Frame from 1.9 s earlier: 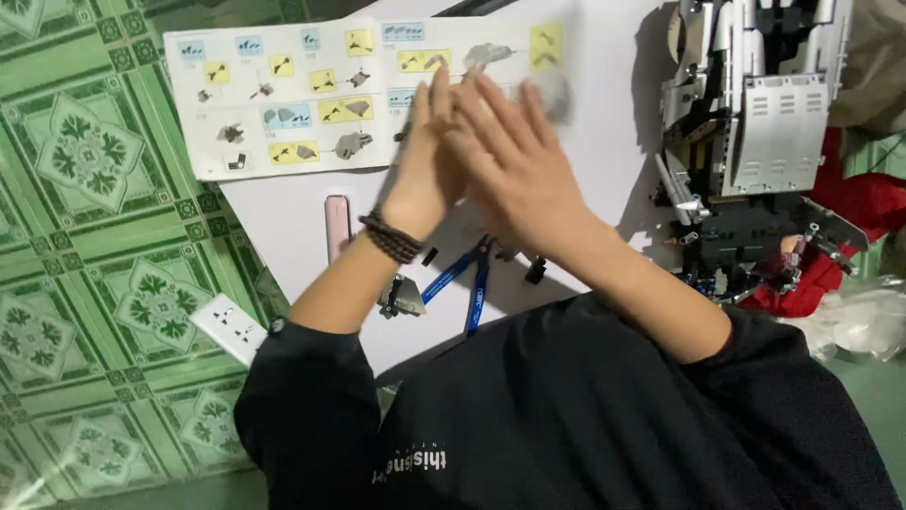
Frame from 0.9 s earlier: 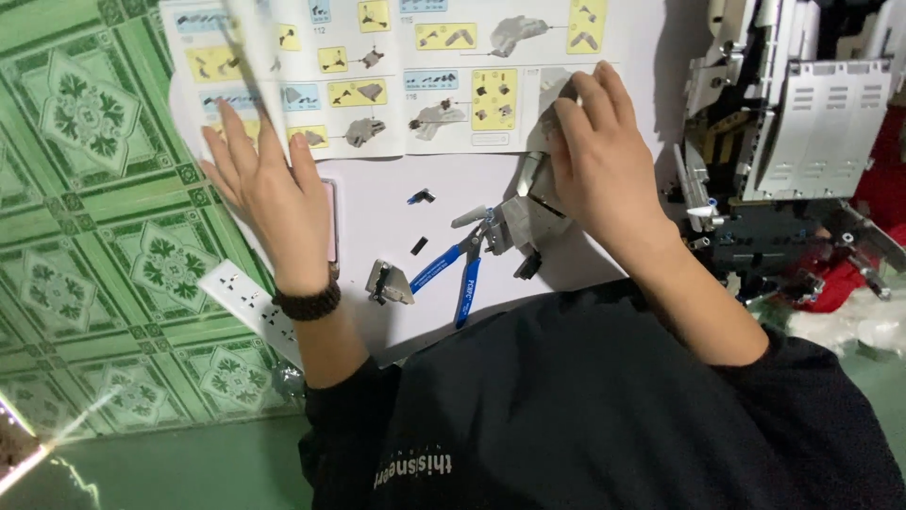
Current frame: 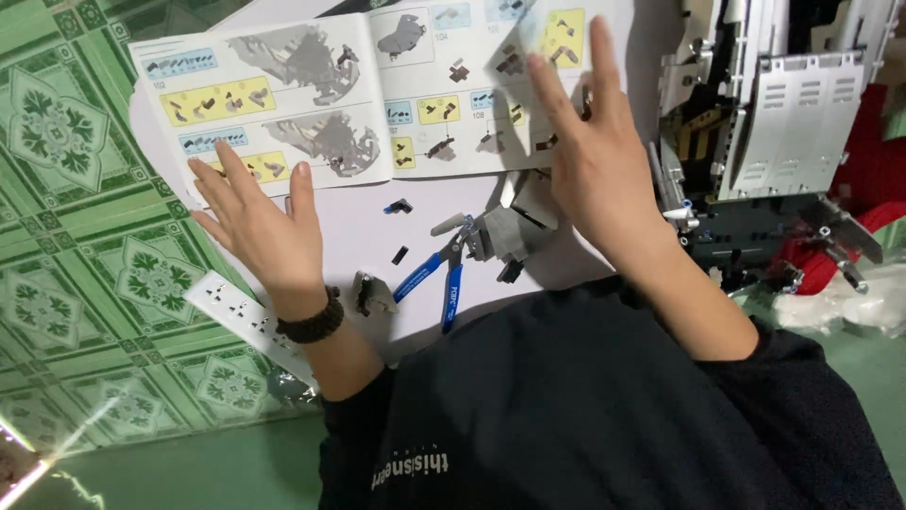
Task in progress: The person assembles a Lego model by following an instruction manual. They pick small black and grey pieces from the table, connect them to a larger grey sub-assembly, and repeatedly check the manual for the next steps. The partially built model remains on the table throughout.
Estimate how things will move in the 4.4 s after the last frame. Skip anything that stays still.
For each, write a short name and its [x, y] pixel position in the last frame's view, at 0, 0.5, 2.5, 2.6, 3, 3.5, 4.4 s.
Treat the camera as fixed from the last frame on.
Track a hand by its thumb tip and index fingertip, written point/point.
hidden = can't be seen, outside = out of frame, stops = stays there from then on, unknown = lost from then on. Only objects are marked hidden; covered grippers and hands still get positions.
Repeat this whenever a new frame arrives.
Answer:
instruction manual booklet: [379, 96] [374, 86] [423, 100] [423, 100] [397, 125] [417, 83] [396, 75]
left hand: [302, 165]/[219, 146] [344, 155]/[286, 115] [298, 179]/[215, 167] [311, 168]/[223, 163] [361, 162]/[338, 133] [512, 176]/[528, 123] [523, 199]/[467, 126]
right hand: [578, 142]/[530, 58] [534, 134]/[556, 81] [729, 356]/[745, 355] [566, 203]/[561, 168] [530, 169]/[531, 129] [594, 269]/[557, 215] [544, 221]/[556, 138]

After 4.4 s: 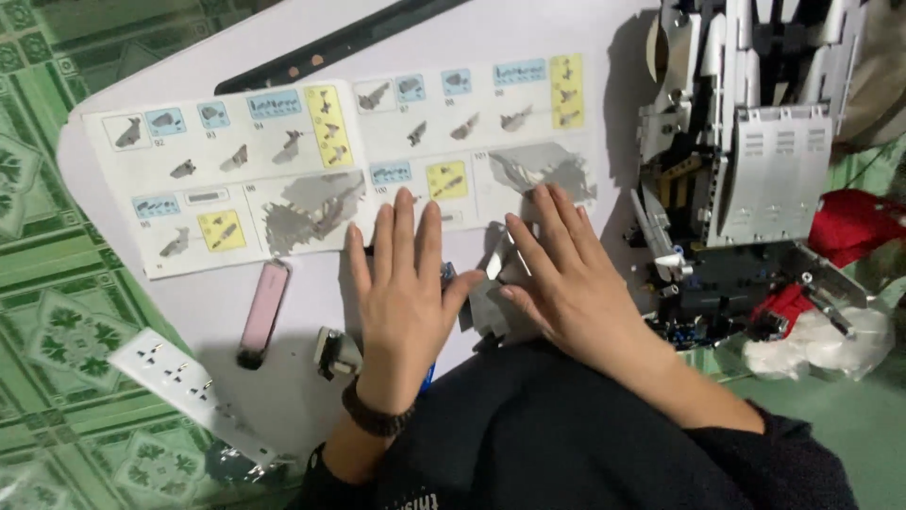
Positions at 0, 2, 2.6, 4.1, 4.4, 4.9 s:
instruction manual booklet: [362, 163] [371, 249] [361, 187] [346, 218] [362, 214] [348, 216]
left hand: [485, 268]/[431, 203] [299, 368]/[251, 357] [261, 280]/[144, 284] [449, 333]/[446, 279] [411, 297]/[329, 248] [468, 316]/[446, 248]
right hand: [505, 289]/[513, 217] [676, 366]/[682, 327] [537, 373]/[525, 373] [506, 332]/[503, 313] [507, 311]/[508, 284] [484, 330]/[478, 314]

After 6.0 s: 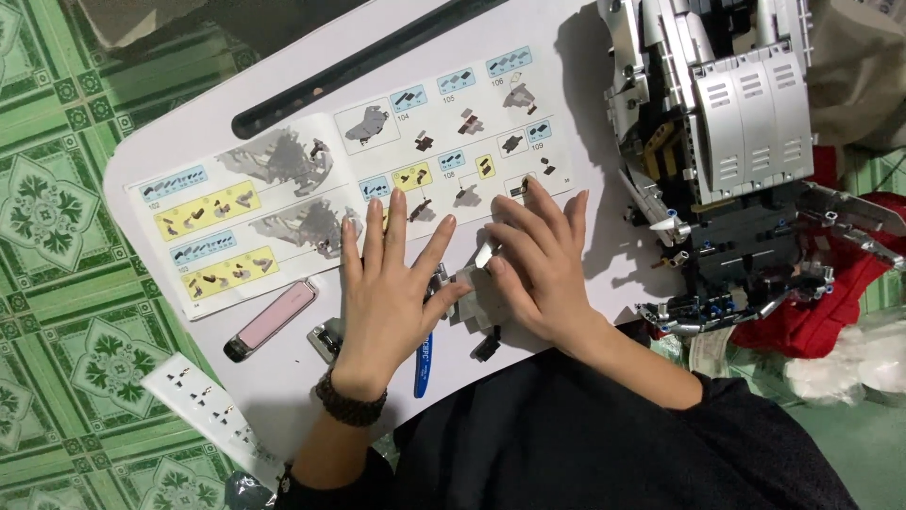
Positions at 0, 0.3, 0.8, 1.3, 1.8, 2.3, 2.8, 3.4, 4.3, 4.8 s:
small flat black Lego tile: [376, 300] [376, 300] [376, 300] [376, 300] [376, 300] [362, 300] [344, 282] [348, 271] [352, 285] [342, 279]
left hand: [475, 286]/[455, 215] [470, 285]/[454, 216] [469, 283]/[452, 215] [394, 271]/[391, 199] [325, 286]/[355, 278] [359, 298]/[353, 296] [349, 281]/[343, 271] [353, 260]/[339, 250] [345, 288]/[340, 267] [345, 280]/[337, 262]
right hand: [489, 262]/[483, 229] [487, 258]/[483, 230] [483, 252]/[484, 224] [485, 249]/[484, 225] [484, 245]/[471, 225] [488, 241]/[478, 221] [497, 250]/[482, 225] [500, 244]/[486, 222] [488, 250]/[469, 227] [499, 253]/[480, 226]

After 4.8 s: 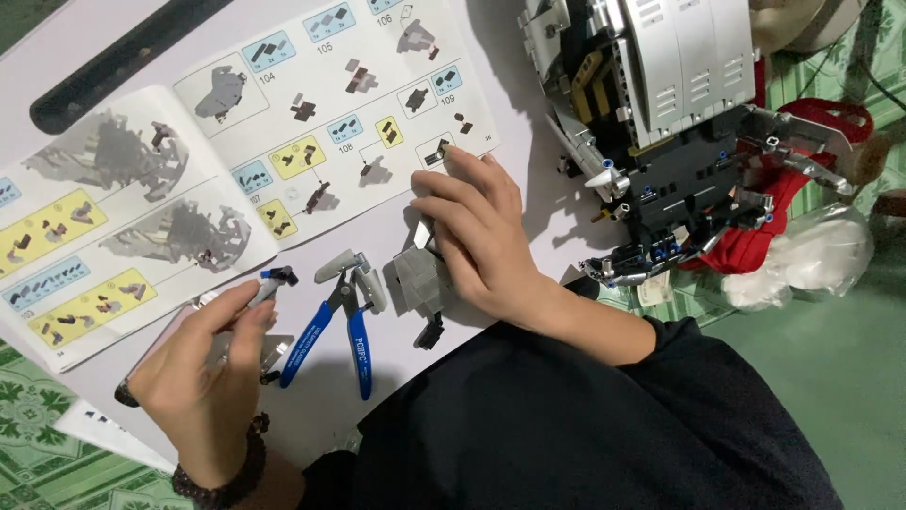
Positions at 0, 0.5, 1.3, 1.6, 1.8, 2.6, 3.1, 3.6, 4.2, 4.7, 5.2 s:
small flat black Lego tile: [265, 290] [270, 281] [274, 269] [253, 275] [252, 281] [253, 311] [262, 310] [294, 361] [352, 410] [360, 393] [353, 381]
small black hinged Lego piece: [429, 333] [429, 333] [429, 333] [429, 333] [429, 333] [429, 333] [429, 333] [434, 377] [435, 350] [428, 340] [422, 335]
left hand: [263, 302]/[246, 286] [271, 296]/[249, 281] [269, 289]/[247, 273] [254, 292]/[229, 277] [250, 298]/[230, 278] [263, 309]/[244, 298] [270, 305]/[249, 294] [307, 344]/[282, 341] [367, 398]/[339, 387] [369, 391]/[349, 375] [361, 381]/[342, 366]
right hand: [444, 236]/[415, 208] [430, 236]/[421, 210] [413, 247]/[413, 188] [411, 248]/[412, 189] [409, 248]/[410, 189] [421, 243]/[412, 206] [425, 337]/[417, 328] [430, 376]/[429, 376] [444, 369]/[431, 341] [436, 360]/[436, 316] [434, 342]/[418, 296]

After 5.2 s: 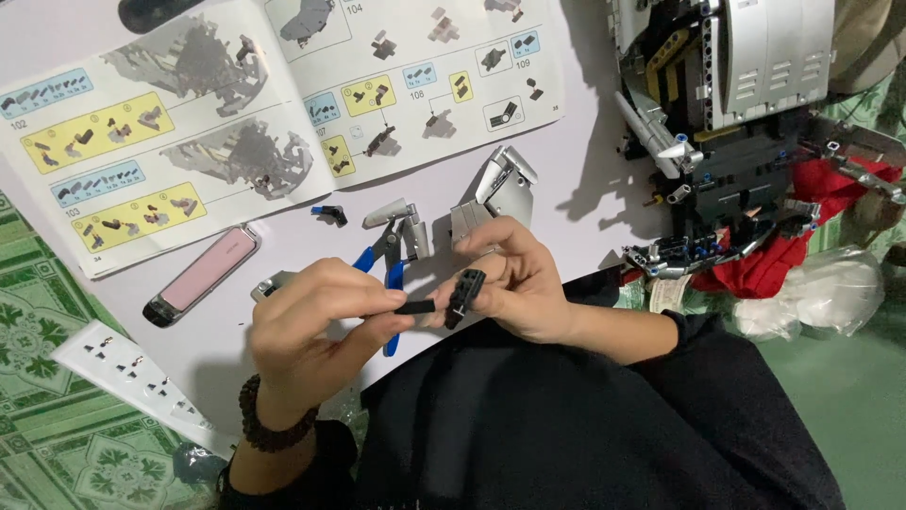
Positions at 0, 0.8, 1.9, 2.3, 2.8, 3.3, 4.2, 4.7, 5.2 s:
small flat black Lego tile: [416, 307] [366, 238] [293, 209] [301, 202] [323, 192] [329, 193] [334, 197] [333, 199] [339, 208]
small black hinged Lego piece: [463, 296] [455, 306] [428, 310] stops
grey and black Lego sub-assembly: [493, 197] [493, 197] [483, 216] [531, 194] [508, 212] [502, 249] [486, 240] [476, 245] [468, 267]
left hand: [408, 322]/[394, 303] [360, 245]/[356, 234] [280, 212]/[278, 209] [295, 212]/[286, 206] [320, 208]/[311, 205] [326, 212]/[320, 204] [327, 213]/[323, 204] [326, 215]/[323, 211] [323, 223]/[326, 215]
right hand: [480, 299]/[468, 254] [472, 325]/[471, 290] [471, 265]/[465, 204] [574, 219]/[548, 174] [569, 192]/[505, 172] [540, 205]/[496, 207] [522, 282]/[469, 195] [501, 273]/[470, 215] [502, 262]/[470, 229]

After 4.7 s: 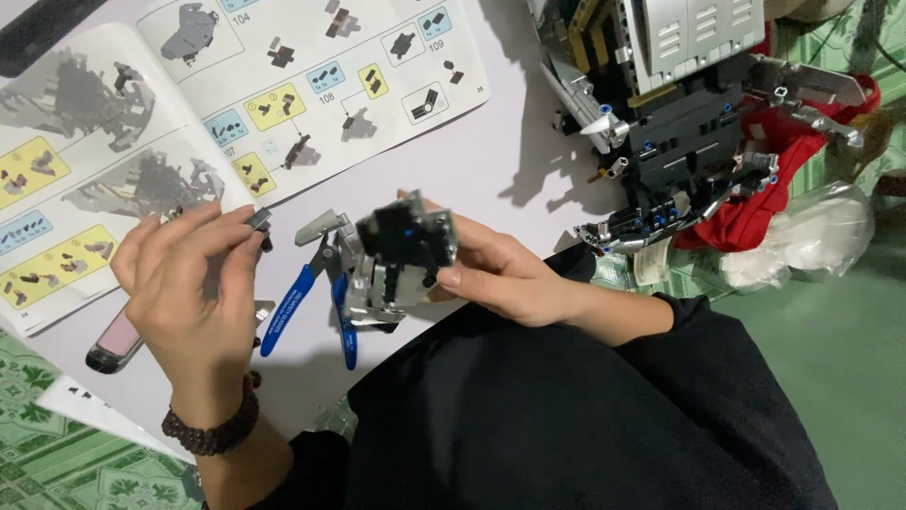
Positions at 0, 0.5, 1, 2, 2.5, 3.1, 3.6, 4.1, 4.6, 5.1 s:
small flat black Lego tile: [259, 218] [261, 229] [362, 286] hidden hidden hidden hidden hidden hidden hidden
grey and black Lego sub-assembly: [401, 258] [398, 280] [407, 281] [414, 309] [413, 310] [414, 311] [475, 232] [456, 266] [428, 294] [390, 306]
left hand: [255, 236]/[249, 233] [248, 247]/[244, 240] [353, 289]/[358, 287] [387, 312]/[392, 307] [392, 316]/[384, 304] [393, 315]/[384, 300] [336, 303]/[345, 291] [369, 272]/[364, 288] [391, 317]/[382, 295] [385, 313]/[374, 307]
right hand: [446, 277]/[407, 217] [447, 263]/[412, 231] [455, 275]/[429, 234] [437, 312]/[413, 296] [432, 312]/[409, 297] [432, 311]/[410, 296] [488, 273]/[489, 200] [462, 304]/[461, 241] [437, 324]/[431, 265] [429, 304]/[421, 294]

